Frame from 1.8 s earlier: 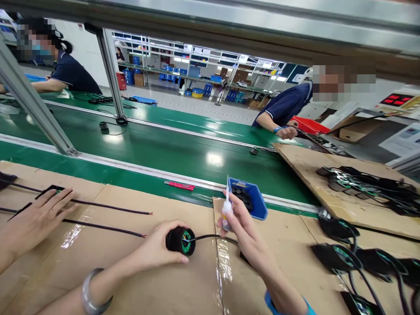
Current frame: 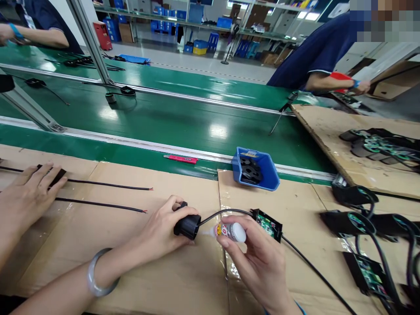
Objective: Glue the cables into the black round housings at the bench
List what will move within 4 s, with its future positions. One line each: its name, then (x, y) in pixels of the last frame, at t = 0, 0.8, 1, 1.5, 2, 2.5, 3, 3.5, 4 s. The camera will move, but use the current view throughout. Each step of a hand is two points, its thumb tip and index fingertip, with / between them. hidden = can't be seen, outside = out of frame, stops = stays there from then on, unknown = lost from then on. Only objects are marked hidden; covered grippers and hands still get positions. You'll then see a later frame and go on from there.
black round housing with cable and circuit box: (188, 225) (188, 225) (187, 225) (198, 239) (201, 249) (202, 250) (202, 249) (202, 249) (189, 216)
small white glue bottle: (228, 231) (226, 234) (226, 236) (255, 241) (233, 248) (231, 247) (235, 245) (236, 249) (224, 166)
left hand: (188, 240)/(199, 217) (190, 238)/(199, 216) (190, 239)/(199, 216) (206, 263)/(200, 226) (203, 267)/(202, 236) (204, 269)/(201, 237) (202, 270)/(202, 237) (203, 270)/(201, 236) (196, 230)/(199, 208)
right hand: (221, 232)/(223, 225) (217, 236)/(220, 230) (218, 237)/(220, 230) (246, 246)/(246, 228) (223, 253)/(225, 235) (221, 253)/(223, 236) (225, 246)/(227, 232) (227, 254)/(227, 238) (216, 168)/(221, 161)

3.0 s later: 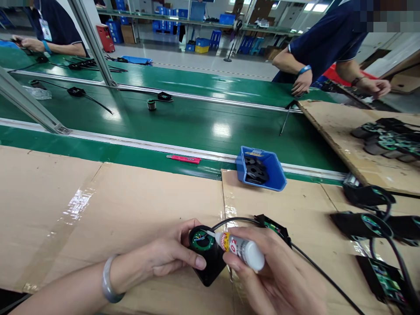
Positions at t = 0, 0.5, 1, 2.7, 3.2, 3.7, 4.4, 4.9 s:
black round housing with cable and circuit box: (205, 251) (206, 251) (192, 217) (197, 212) (190, 206) (194, 208) stops
small white glue bottle: (240, 249) (241, 252) (228, 166) (214, 157) stops
black slotted round cap: hidden hidden hidden (189, 218) (185, 204) (191, 207) stops
left hand: (206, 272)/(205, 238) (207, 272)/(204, 238) (199, 231)/(202, 208) (186, 221)/(200, 205) (182, 213)/(192, 205) (189, 216)/(197, 207) (190, 216)/(199, 215) (192, 217)/(200, 217)
right hand: (228, 249)/(231, 234) (231, 257)/(231, 241) (219, 168)/(225, 161) (212, 240)/(209, 215) (212, 212)/(210, 206) (207, 220)/(209, 214) (202, 220)/(206, 218) (202, 220)/(207, 219)

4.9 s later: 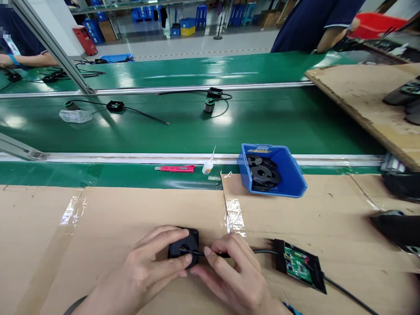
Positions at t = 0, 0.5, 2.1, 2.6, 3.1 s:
left hand: (183, 264)/(194, 260) (182, 259)/(197, 252) (204, 245)/(203, 251) (207, 235)/(203, 252) (191, 234)/(196, 237)

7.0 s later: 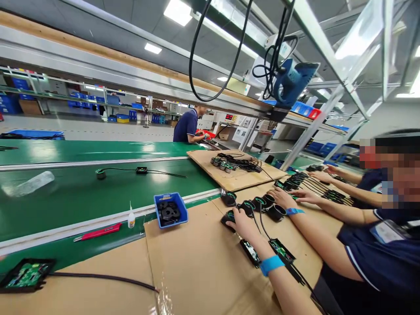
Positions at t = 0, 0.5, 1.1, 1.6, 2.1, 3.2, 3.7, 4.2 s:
black round housing with cable and circuit box: (230, 220) (166, 260) outside outside (93, 296) (102, 290) stops
small white glue bottle: (131, 219) (131, 219) (131, 219) (131, 221) (166, 261) (142, 255) (133, 263) (132, 265)
right hand: (229, 218)/(231, 212) (198, 308)/(191, 254) (202, 269)/(196, 252) (121, 220)/(126, 216) (169, 251)/(169, 255) (146, 265)/(145, 256) (136, 274)/(138, 265) (134, 277)/(137, 270)

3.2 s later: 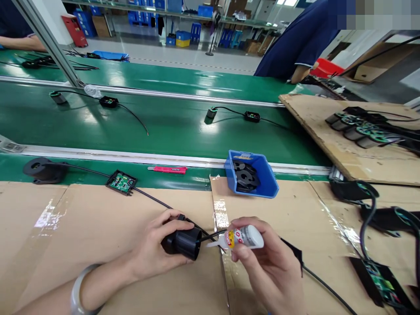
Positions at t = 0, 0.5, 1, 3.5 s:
black round housing with cable and circuit box: (183, 241) (183, 242) (183, 241) (197, 263)
small white glue bottle: (241, 238) (231, 244) (231, 249) (303, 268)
left hand: (189, 257)/(193, 228) (189, 257)/(193, 228) (188, 256)/(193, 228) (203, 298)/(193, 249)
right hand: (234, 241)/(232, 229) (223, 246)/(223, 235) (222, 250)/(223, 240) (298, 260)/(298, 244)

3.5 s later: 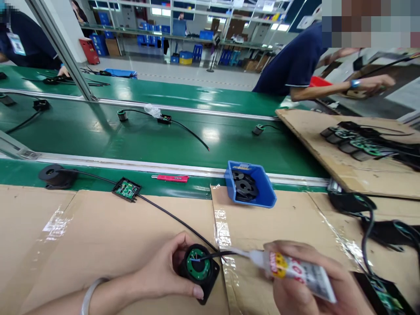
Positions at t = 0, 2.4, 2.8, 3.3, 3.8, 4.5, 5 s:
black round housing with cable and circuit box: (199, 270) (200, 247) (194, 249) (193, 251) stops
small white glue bottle: (295, 270) (202, 175) stops
black slotted round cap: hidden (178, 236) (191, 247) (191, 251) stops
left hand: (204, 304)/(195, 256) (182, 256)/(183, 229) (196, 267)/(198, 248) (195, 273)/(197, 260) (196, 279)/(195, 266) (197, 280)/(194, 266) (197, 269)/(194, 265)
right hand: (290, 262)/(291, 248) (219, 257)/(226, 239) (218, 257)/(214, 253) (208, 261)/(216, 275) (211, 254)/(213, 264) (215, 255)/(214, 266) (218, 257)/(212, 262)

